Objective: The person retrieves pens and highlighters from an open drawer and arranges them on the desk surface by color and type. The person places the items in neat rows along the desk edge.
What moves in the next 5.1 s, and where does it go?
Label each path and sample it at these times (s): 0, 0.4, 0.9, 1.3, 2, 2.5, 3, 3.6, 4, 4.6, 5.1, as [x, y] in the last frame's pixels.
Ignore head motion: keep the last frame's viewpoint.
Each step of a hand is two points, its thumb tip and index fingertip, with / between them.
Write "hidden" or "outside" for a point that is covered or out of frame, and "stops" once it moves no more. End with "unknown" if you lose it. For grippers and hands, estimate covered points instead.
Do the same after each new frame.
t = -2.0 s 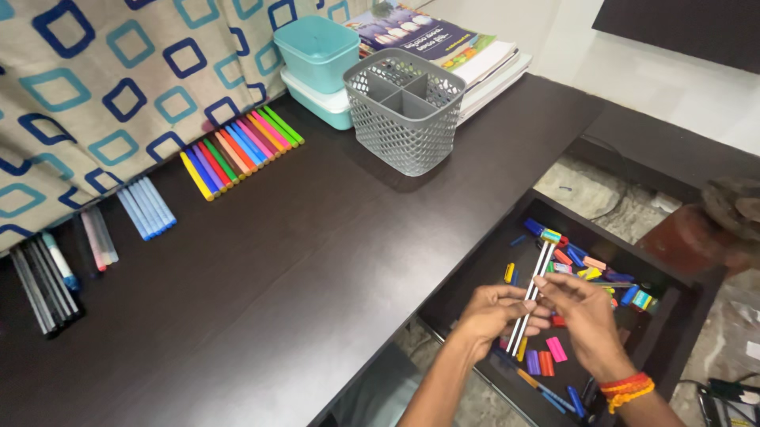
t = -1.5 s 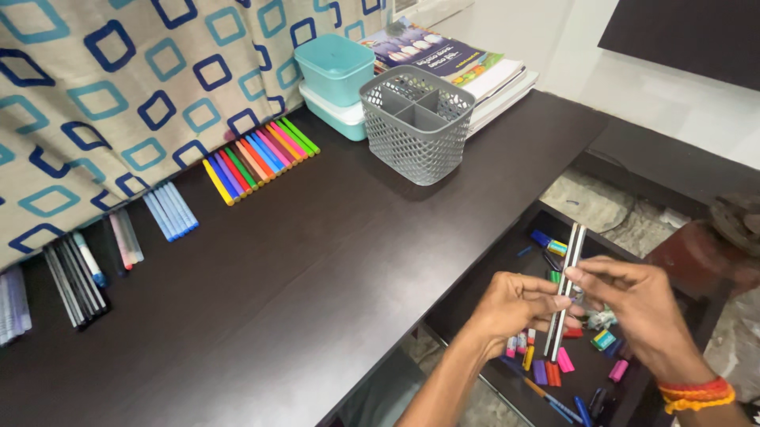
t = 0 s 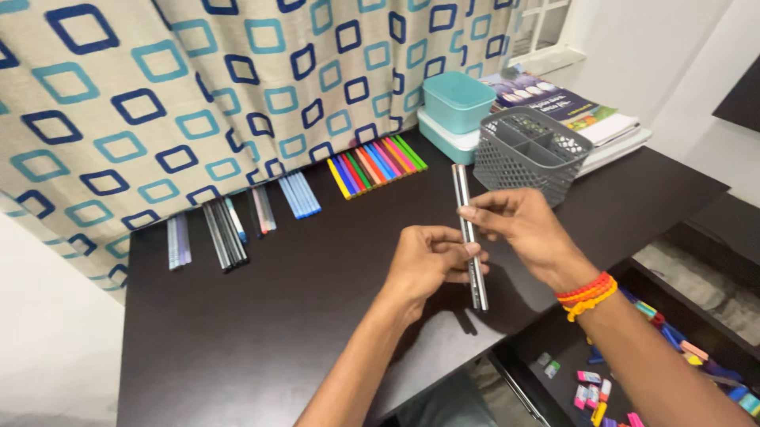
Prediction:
pair of black-and-white striped pencils: [470, 237] [393, 233] [291, 235] [247, 245] [191, 257] [187, 246] [185, 236] [182, 229] [176, 224] [190, 223] [189, 221]
left hand: [475, 246]/[477, 241] [396, 240]/[397, 236] [294, 235]/[299, 238] [248, 243]/[254, 243] [190, 257]/[189, 264] [172, 270]/[174, 263] [152, 264]/[150, 259] stops
right hand: [467, 213]/[462, 215] [399, 221]/[397, 203] [331, 295]/[311, 282] [265, 306]/[252, 290] [208, 315]/[210, 308] [198, 303]/[190, 289] [194, 285]/[195, 281] [193, 286]/[190, 277] [175, 267]/[180, 263] [190, 247]/[191, 239] [188, 248]/[189, 238]

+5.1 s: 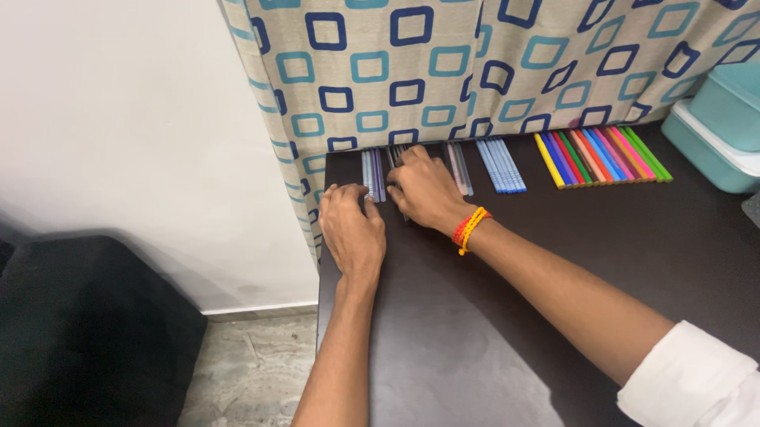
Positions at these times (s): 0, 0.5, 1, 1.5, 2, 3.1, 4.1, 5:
pair of black-and-white striped pencils: [393, 164] [402, 187] [402, 187] [402, 187] [402, 187] [402, 187] hidden hidden
left hand: [368, 199]/[363, 189] [376, 199]/[372, 186] [416, 202]/[412, 186] [524, 219]/[519, 207] [669, 255]/[661, 236] outside outside outside
right hand: [392, 192]/[394, 182] [436, 195]/[439, 183] [494, 207]/[495, 192] [560, 225]/[549, 205] [690, 255]/[674, 235] outside outside outside

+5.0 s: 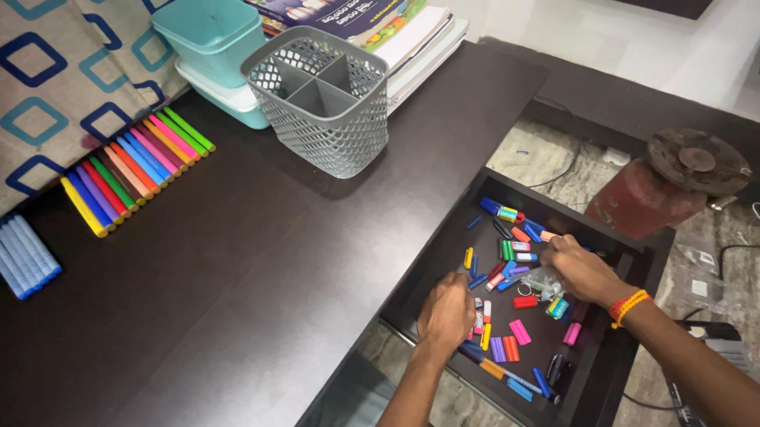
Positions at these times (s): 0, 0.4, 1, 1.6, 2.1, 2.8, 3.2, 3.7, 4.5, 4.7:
pair of yellow striped pencils: hidden hidden hidden [528, 244] [486, 282] [507, 250] [508, 267] [504, 267] [509, 262] [510, 261]
left hand: [466, 292]/[466, 285] [464, 293]/[465, 285] [464, 293]/[464, 281] [462, 287]/[464, 278] [473, 278]/[472, 271] [468, 280]/[467, 269] [490, 294]/[493, 287] [487, 296]/[490, 287] [493, 297]/[495, 286] [493, 298]/[496, 286]
right hand: [558, 272]/[544, 263] [558, 285]/[546, 280] [566, 295]/[568, 290] [550, 250]/[544, 239] [485, 279]/[478, 278] [525, 273]/[522, 268] [505, 286]/[502, 282] [504, 284]/[497, 281] [510, 282]/[504, 277] [509, 280]/[504, 276]

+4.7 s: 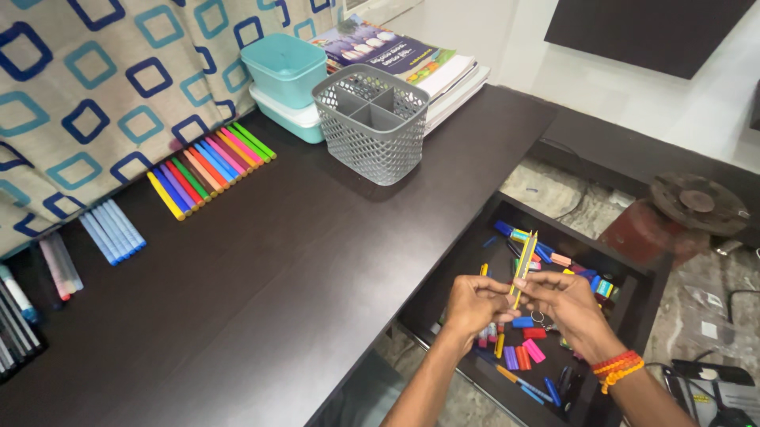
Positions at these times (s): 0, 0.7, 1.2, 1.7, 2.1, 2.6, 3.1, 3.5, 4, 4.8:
pair of yellow striped pencils: [524, 268] [545, 244] [523, 213] [395, 205] [246, 226] [69, 273] outside outside outside outside
pair of grey pencils: [68, 262] [68, 262] [68, 262] [68, 262] [68, 262] [68, 262] [68, 262] [68, 262] [68, 262] [45, 263]
left hand: [508, 299]/[511, 290] [533, 284]/[529, 274] [517, 265]/[506, 255] [394, 265]/[385, 256] [261, 280]/[254, 278] [100, 320]/[99, 310] [8, 324]/[33, 316] outside outside outside
right hand: [523, 285]/[518, 283] [544, 267]/[536, 262] [529, 243]/[518, 236] [405, 245]/[396, 233] [260, 263]/[260, 259] [83, 306]/[94, 306] outside/[6, 323] [33, 262]/[40, 257] [46, 258]/[45, 250] [18, 269]/[45, 250]

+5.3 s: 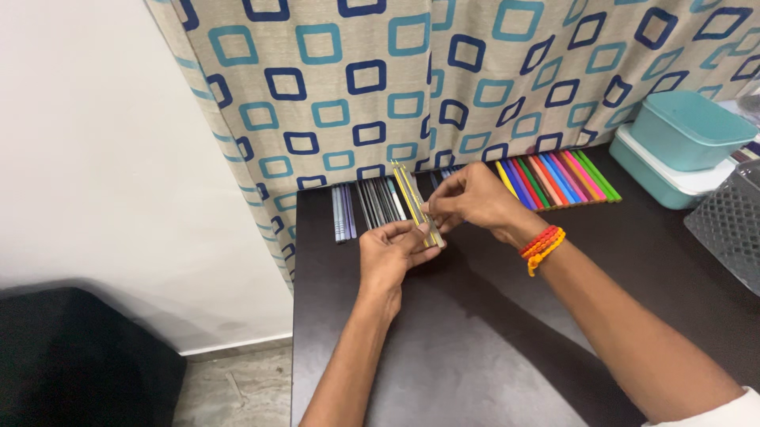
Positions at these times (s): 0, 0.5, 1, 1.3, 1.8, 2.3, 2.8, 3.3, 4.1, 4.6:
pair of yellow striped pencils: [412, 202] [405, 205] [378, 197] [379, 200] [382, 200] [387, 203] [400, 201] [423, 216] [422, 221] [418, 223]
pair of grey pencils: [424, 206] [415, 205] [387, 199] [387, 202] [391, 202] [395, 205] [408, 204] [437, 215] [431, 220] [427, 220]
pink pen with red cap: [421, 200] [421, 200] [421, 200] [414, 202] [423, 190] [421, 187] [437, 200] stops
black pen: [415, 203] [415, 203] [415, 203] [408, 204] [413, 203] [420, 202] [430, 201] stops
left hand: [425, 224]/[428, 227] [422, 226]/[421, 227] [397, 217]/[394, 218] [398, 219]/[396, 218] [400, 219]/[401, 219] [402, 221]/[401, 222] [415, 222]/[413, 223] [437, 238]/[441, 241] [439, 241]/[441, 243] [435, 240]/[435, 243]
right hand: [427, 206]/[431, 212] [419, 205]/[420, 208] [436, 193]/[438, 190] [407, 197]/[429, 193] [424, 201]/[433, 195] [424, 200]/[434, 192] [420, 179]/[429, 189] [430, 214]/[432, 202] [429, 218]/[429, 213] [454, 281]/[446, 261]

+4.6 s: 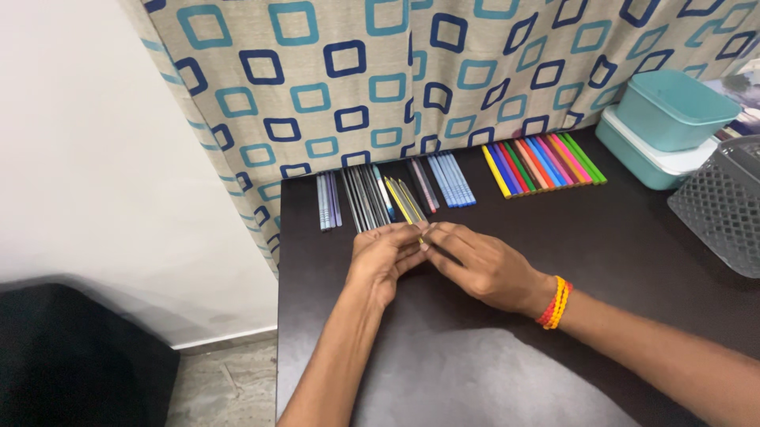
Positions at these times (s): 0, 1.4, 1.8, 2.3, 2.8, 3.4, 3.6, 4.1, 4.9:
pair of yellow striped pencils: [403, 206] [409, 195] [399, 185] [389, 181] [388, 181] [396, 190] [396, 190] [391, 190] [385, 183]
pair of grey pencils: [412, 204] [417, 195] [407, 183] [398, 177] [398, 177] [403, 189] stops
left hand: [422, 224]/[422, 227] [382, 209]/[390, 210] [371, 209]/[377, 209] [368, 208]/[375, 207] [366, 208]/[373, 207] [379, 204]/[382, 207] [376, 207]/[373, 208] [365, 208]/[362, 206] [362, 207]/[361, 206]
right hand: [440, 264]/[431, 245] [427, 245]/[431, 238] [416, 230]/[415, 218] [407, 220]/[407, 214] [409, 217]/[396, 208] [432, 219]/[429, 212] [428, 220]/[430, 212] [395, 185]/[408, 176] [394, 179]/[399, 172]

